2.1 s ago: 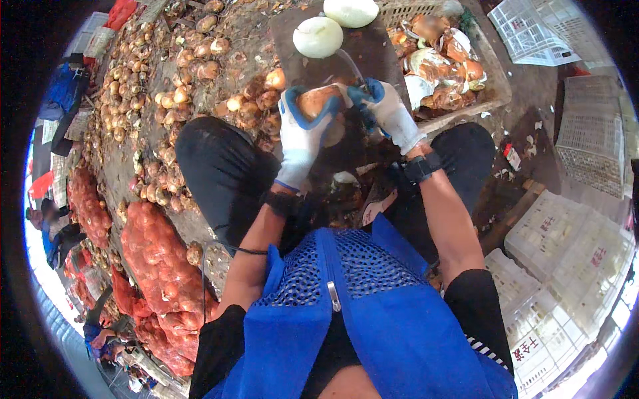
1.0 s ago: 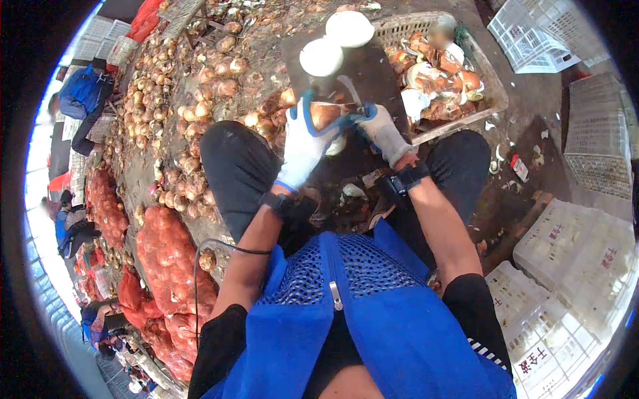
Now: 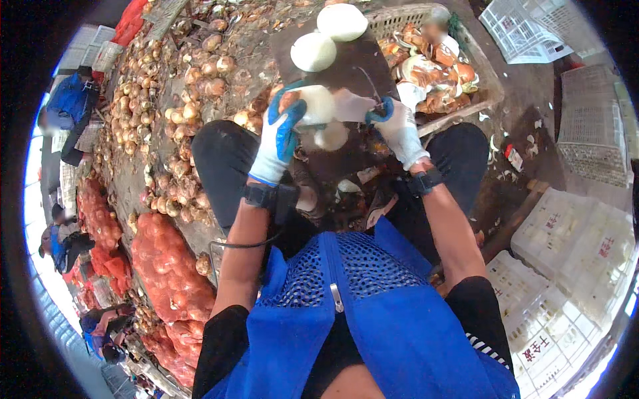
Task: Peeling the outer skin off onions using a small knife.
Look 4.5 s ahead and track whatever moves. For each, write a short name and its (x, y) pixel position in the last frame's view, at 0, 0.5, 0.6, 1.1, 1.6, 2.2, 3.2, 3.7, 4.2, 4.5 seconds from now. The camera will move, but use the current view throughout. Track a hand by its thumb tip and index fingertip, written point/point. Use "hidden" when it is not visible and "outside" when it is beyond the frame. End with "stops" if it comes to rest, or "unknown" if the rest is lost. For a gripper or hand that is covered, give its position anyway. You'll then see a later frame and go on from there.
small knife: (373, 92) (371, 87) (358, 90) (353, 99) (359, 104) (380, 92) (389, 84) (429, 65) (411, 77) (441, 74)
onion: (310, 105) (313, 112) (320, 113) (327, 119) (334, 129) (344, 104) (340, 112) (320, 95) (347, 53) (364, 55)
left hand: (302, 104)/(306, 89) (275, 104)/(310, 88) (285, 105)/(316, 86) (328, 116)/(326, 93) (337, 130)/(338, 103) (348, 121)/(321, 83) (336, 101)/(339, 87) (318, 91)/(309, 71) (367, 55)/(347, 30) (380, 73)/(374, 44)
right hand: (367, 114)/(371, 106) (363, 111)/(366, 105) (352, 122)/(351, 115) (346, 128)/(345, 102) (356, 143)/(348, 112) (360, 120)/(364, 103) (372, 109)/(378, 87) (405, 83)/(418, 72) (406, 91)/(415, 78) (428, 89)/(441, 73)

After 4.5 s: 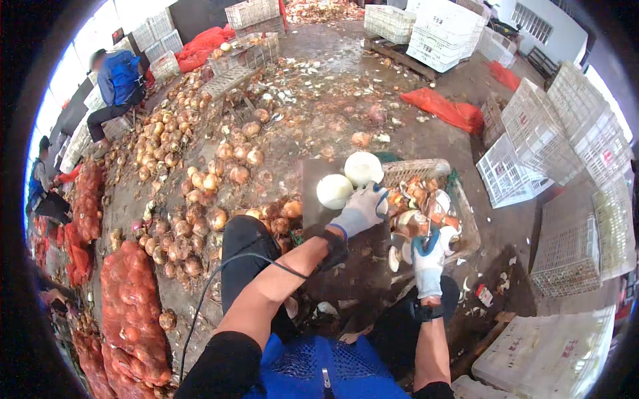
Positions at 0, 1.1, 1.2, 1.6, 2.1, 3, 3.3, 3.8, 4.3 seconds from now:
small knife: (429, 227) (382, 233) (386, 234) (400, 242) (407, 247) (400, 228) (390, 222) (395, 237) (366, 264)
onion: (217, 217) (217, 217) (217, 217) (216, 216) (220, 218) (207, 169) (301, 203) (348, 248) (337, 245)
left hand: (382, 219)/(384, 193) (207, 233)/(201, 233) (216, 234)/(209, 233) (228, 227)/(219, 212) (229, 224)/(223, 209) (213, 173)/(208, 152) (320, 203)/(317, 176) (364, 264)/(356, 229) (343, 250)/(335, 223)
right hand: (416, 239)/(430, 226) (373, 256)/(377, 241) (379, 257)/(382, 243) (389, 260)/(393, 251) (394, 265)/(401, 255) (387, 242)/(393, 228) (381, 231)/(381, 217) (383, 250)/(385, 238) (359, 288)/(367, 272)

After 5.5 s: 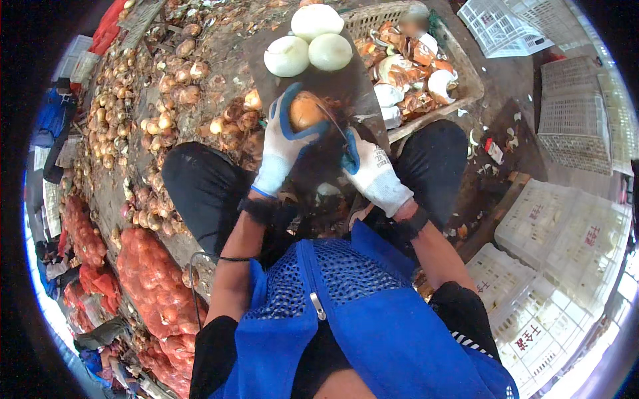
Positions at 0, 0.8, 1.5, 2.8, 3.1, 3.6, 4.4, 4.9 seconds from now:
small knife: (335, 126) (331, 108) (330, 121) (337, 126) (336, 128) (332, 131) (326, 119) (321, 136)
onion: (309, 112) (307, 101) (304, 113) (311, 105) (314, 107) (312, 108) (283, 114) (284, 116)
left hand: (320, 127)/(298, 87) (309, 103)/(301, 81) (309, 111)/(296, 90) (320, 117)/(299, 83) (323, 124)/(301, 81) (326, 122)/(304, 84) (291, 126)/(273, 94) (295, 125)/(272, 97)
right hand: (341, 159)/(347, 132) (331, 138)/(340, 119) (333, 145)/(336, 129) (331, 143)/(326, 130) (331, 150)/(339, 126) (319, 142)/(318, 135) (321, 153)/(326, 137) (318, 168)/(323, 149)

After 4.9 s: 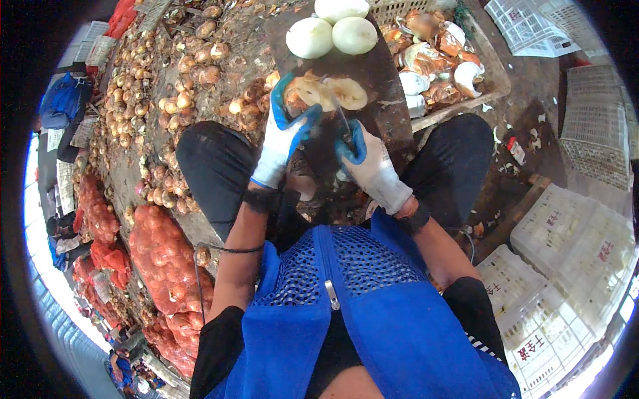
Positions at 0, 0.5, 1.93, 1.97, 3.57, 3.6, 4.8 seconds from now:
small knife: (342, 120) (354, 107) (389, 105) (385, 106) (365, 110) (366, 108) (351, 99)
onion: (305, 97) (309, 97) (339, 98) (335, 98) (320, 104) (320, 104) (334, 97)
left hand: (316, 107)/(294, 78) (310, 103)/(296, 81) (334, 112)/(330, 73) (332, 115)/(330, 75) (331, 118)/(312, 74) (332, 118)/(312, 72) (348, 111)/(318, 57)
right hand: (338, 151)/(344, 133) (349, 142)/(351, 126) (385, 132)/(390, 117) (383, 134)/(388, 119) (368, 144)/(370, 131) (369, 142)/(370, 129) (355, 130)/(362, 112)

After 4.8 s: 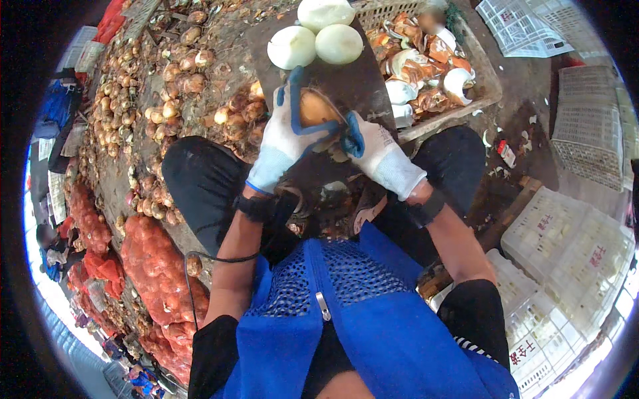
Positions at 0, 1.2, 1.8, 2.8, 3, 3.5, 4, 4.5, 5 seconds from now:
small knife: (335, 112) (334, 114) (342, 121) (327, 157) (344, 139) (358, 123) (350, 88) (344, 92) (405, 85)
onion: (316, 112) (314, 111) (308, 120) (304, 109) (300, 108) (302, 107) (293, 113) (298, 114) (313, 103)
left hand: (332, 126)/(300, 70) (326, 129)/(303, 74) (316, 133)/(296, 87) (316, 114)/(289, 94) (308, 109)/(286, 93) (306, 109)/(288, 94) (299, 113)/(287, 96) (315, 123)/(277, 90) (298, 108)/(300, 93)
right hand: (340, 145)/(346, 125) (346, 143)/(349, 112) (338, 142)/(337, 146) (327, 182)/(329, 162) (336, 178)/(334, 155) (348, 154)/(348, 140) (335, 118)/(348, 104) (331, 122)/(346, 111) (384, 105)/(391, 105)

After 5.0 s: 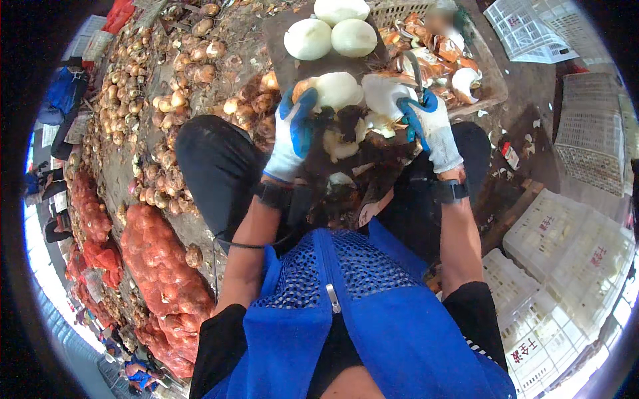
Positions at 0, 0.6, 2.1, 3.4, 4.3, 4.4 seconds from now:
small knife: (416, 80) hidden (404, 59) (361, 67) (326, 109) (327, 106)
onion: (329, 92) (341, 94) (369, 84) (345, 102) (312, 95) (314, 95)
left hand: (313, 95)/(315, 82) (340, 98)/(331, 84) (375, 98)/(365, 49) (352, 95)/(352, 67) (328, 109)/(302, 76) (332, 110)/(303, 75)
right hand: (396, 99)/(402, 99) (360, 105)/(366, 69) (388, 97)/(386, 75) (370, 91)/(355, 85) (353, 131)/(344, 109) (356, 130)/(346, 109)

